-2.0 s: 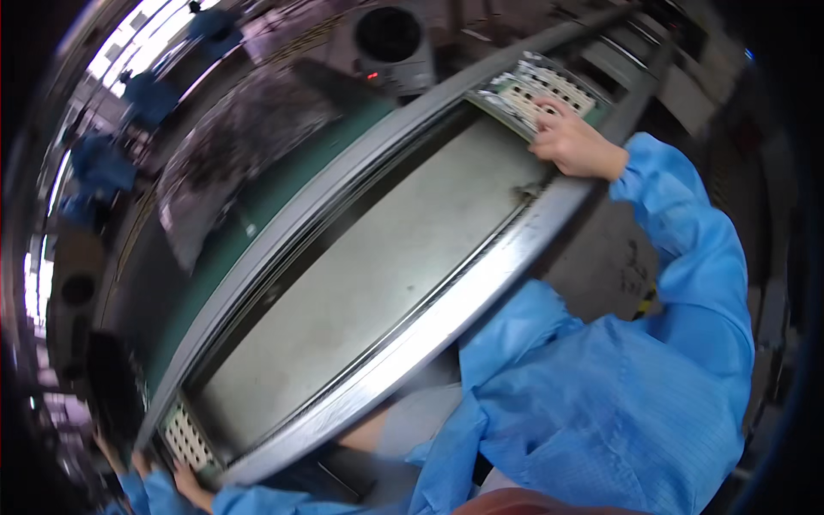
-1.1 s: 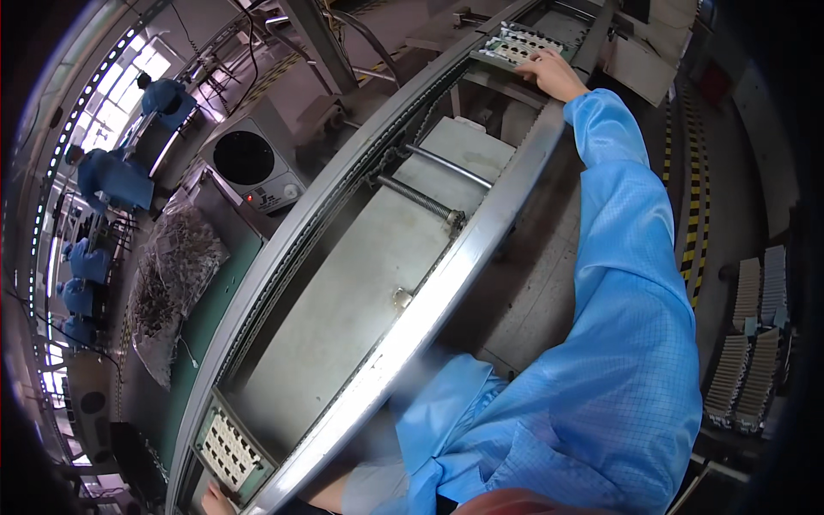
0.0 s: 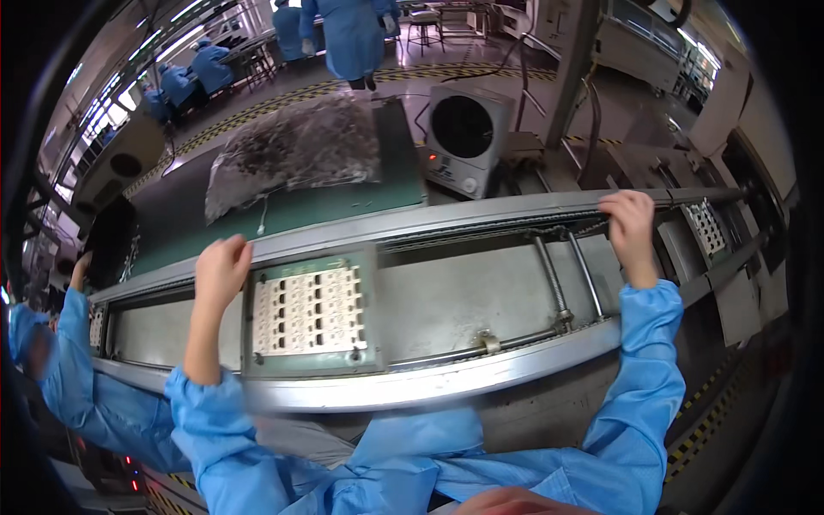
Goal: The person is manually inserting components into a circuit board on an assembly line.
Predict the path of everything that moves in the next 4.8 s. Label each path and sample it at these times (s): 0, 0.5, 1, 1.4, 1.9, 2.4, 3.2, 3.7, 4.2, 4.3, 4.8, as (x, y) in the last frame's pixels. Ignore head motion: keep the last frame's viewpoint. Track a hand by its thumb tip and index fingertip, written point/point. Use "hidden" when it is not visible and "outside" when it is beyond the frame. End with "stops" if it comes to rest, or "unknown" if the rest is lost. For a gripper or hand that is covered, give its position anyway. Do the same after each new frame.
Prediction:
bunch of white connector wires: hidden hidden hidden hidden hidden (298, 90) (273, 206) stops
left hand: (249, 245)/(240, 252) (235, 226)/(236, 222) (245, 233)/(244, 230) (244, 238)/(244, 234) (248, 236)/(249, 233) (256, 245)/(256, 243) (253, 236)/(253, 228) (256, 237)/(254, 224) (251, 239)/(252, 232) (248, 245)/(250, 238) (270, 226)/(265, 216)
right hand: (614, 215)/(605, 207) (356, 205)/(337, 206) (273, 163)/(287, 140) (270, 169)/(283, 149) (289, 151)/(293, 146) (300, 82)/(309, 77) (292, 141)/(292, 129) (290, 148)/(305, 132) (286, 118)/(295, 110) (265, 111)/(279, 107) (295, 92)/(296, 81)

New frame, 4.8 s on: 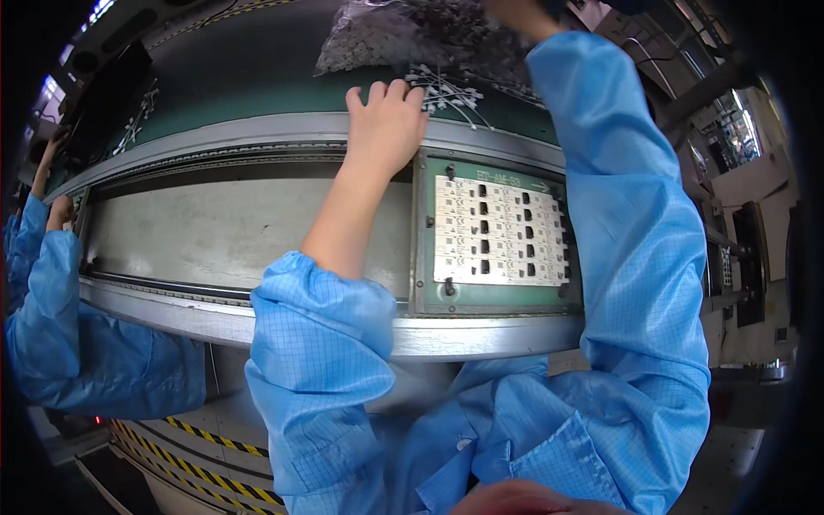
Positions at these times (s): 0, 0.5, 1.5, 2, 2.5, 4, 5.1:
white connector wire: hidden hidden (413, 56) (442, 144) (439, 146) (436, 153) (436, 153)
white connector wire: hidden hidden (516, 163) (513, 159) (500, 164) (479, 157) (484, 168)
white connector wire: hidden hidden hidden hidden hidden (381, 108) (436, 164)
left hand: (419, 116)/(414, 101) (386, 103)/(389, 100) (414, 65)/(407, 57) (416, 179)/(417, 173) (415, 182)/(418, 179) (378, 105)/(370, 103) (428, 204)/(426, 196)
right hand: outside (447, 126)/(459, 117) (527, 173)/(521, 157) (496, 189)/(500, 182) (495, 196)/(492, 190) (484, 189)/(485, 186) (494, 124)/(490, 112)

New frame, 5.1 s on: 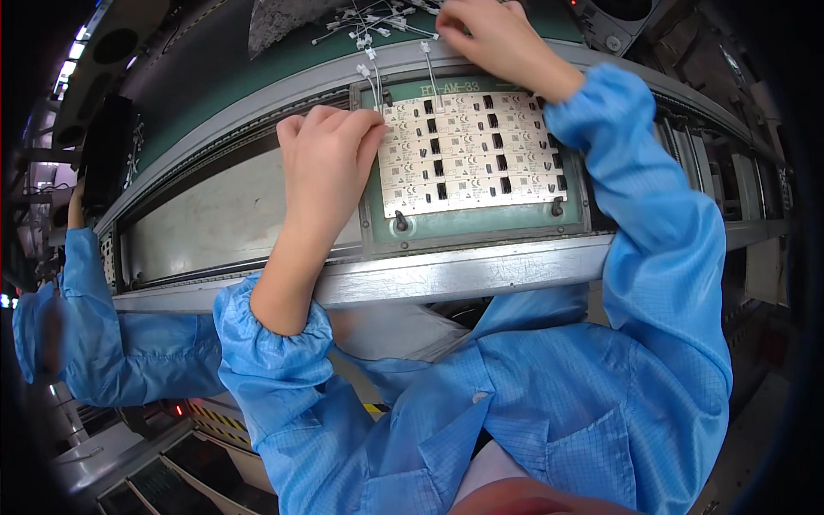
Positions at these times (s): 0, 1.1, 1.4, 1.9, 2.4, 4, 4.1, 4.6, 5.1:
white connector wire: hidden hidden (547, 31) (512, 35) (485, 62) (488, 71) stops
left hand: (381, 134)/(377, 126) (366, 141)/(366, 137) (386, 164)/(378, 152) (422, 47)/(418, 41) (454, 21)/(451, 19) (451, 118)/(458, 114) (449, 121)/(461, 117) (441, 126)/(457, 118) (432, 118)/(440, 111)
right hand: (449, 28)/(442, 17) outside (576, 58)/(575, 55) (548, 66)/(540, 52) (499, 99)/(501, 95) (415, 9)/outside (423, 4)/outside (379, 11)/(371, 3) outside

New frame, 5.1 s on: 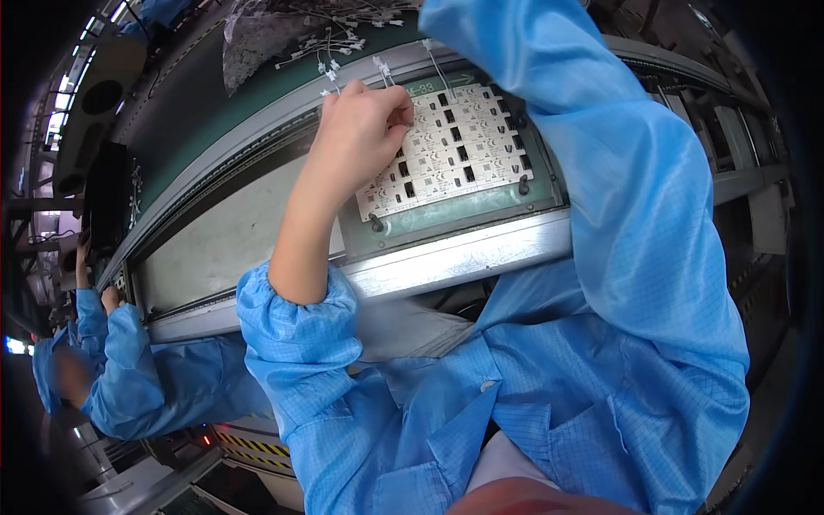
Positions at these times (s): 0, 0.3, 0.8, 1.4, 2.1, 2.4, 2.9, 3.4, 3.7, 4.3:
white connector wire: (390, 80) (388, 90) (388, 96) (381, 100) (378, 96) (378, 97) (387, 97) stops
white connector wire: hidden hidden hidden hidden hidden hidden hidden (530, 29) (491, 23) hidden
left hand: (393, 127)/(400, 120) (382, 137)/(388, 128) (386, 141)/(390, 133) (386, 141)/(382, 134) (385, 134)/(383, 129) (384, 137)/(384, 130) (386, 141)/(390, 135) (373, 117)/(370, 109) (326, 54)/(330, 47) (323, 14)/(321, 12)
right hand: outside outside outside outside outside outside outside (522, 17)/(516, 4) (517, 35)/(507, 24) (479, 88)/(463, 84)

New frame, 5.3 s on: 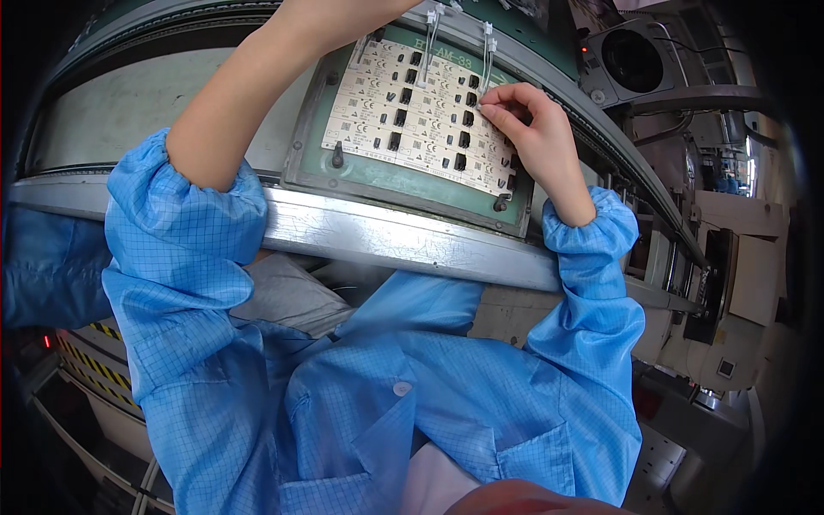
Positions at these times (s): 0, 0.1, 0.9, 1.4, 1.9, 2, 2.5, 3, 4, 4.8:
white connector wire: (488, 71) (488, 69) (493, 69) (491, 70) (508, 75) stops
white connector wire: hidden hidden hidden outside (358, 57) (362, 56) (355, 45) (356, 43) (372, 41) (375, 42)
white connector wire: hidden hidden hidden hidden outside outside (546, 76) (553, 92) (539, 92) (540, 84)
white connector wire: hidden hidden hidden hidden hidden hidden (547, 107) (563, 176) stops
left hand: outside outside outside outside (343, 106)/(341, 99) (337, 110)/(338, 101) (332, 93)/(337, 85) (330, 88)/(341, 80) stops
right hand: (485, 107)/(485, 100) (486, 107)/(486, 100) (487, 107)/(487, 102) (496, 121)/(486, 107) outside outside (560, 77)/(573, 35) (584, 81)/(606, 43) (598, 73)/(605, 45) (594, 72)/(584, 50)

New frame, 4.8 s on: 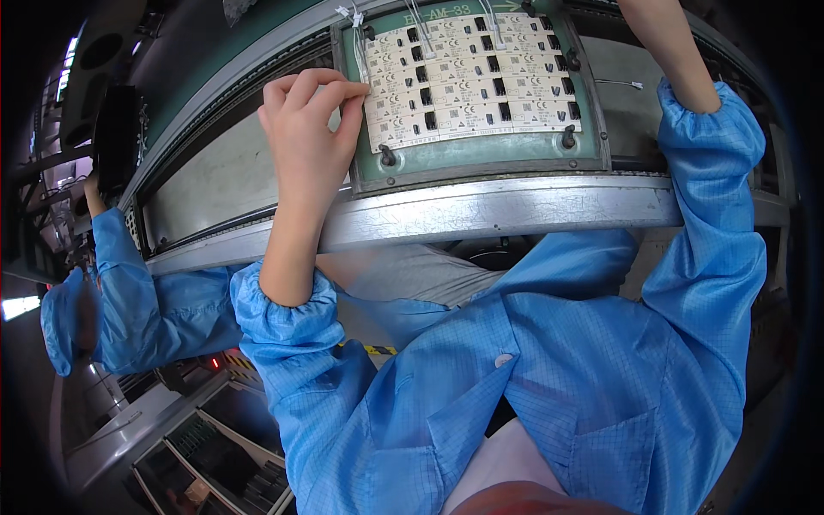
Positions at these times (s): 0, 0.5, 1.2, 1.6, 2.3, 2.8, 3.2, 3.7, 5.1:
white connector wire: outside outside (438, 11) (441, 39) (451, 26) (449, 32) (446, 40) stops
white connector wire: (619, 82) (619, 82) (619, 82) hidden hidden hidden hidden (622, 81) outside
white connector wire: hidden hidden hidden hidden (397, 51) (381, 48) (365, 55) (359, 56) (372, 65)
left hand: (356, 103)/(363, 92) (351, 132)/(369, 102) outside outside (370, 89)/(369, 77) (384, 88)/(376, 83) (379, 110)/(378, 100) (376, 116)/(377, 107) outside
right hand: outside outside (454, 43)/(444, 30) (455, 69)/(458, 63) (468, 65)/(467, 58) (502, 83)/(465, 69) (520, 41)/(482, 27) (637, 82)/(630, 66) outside

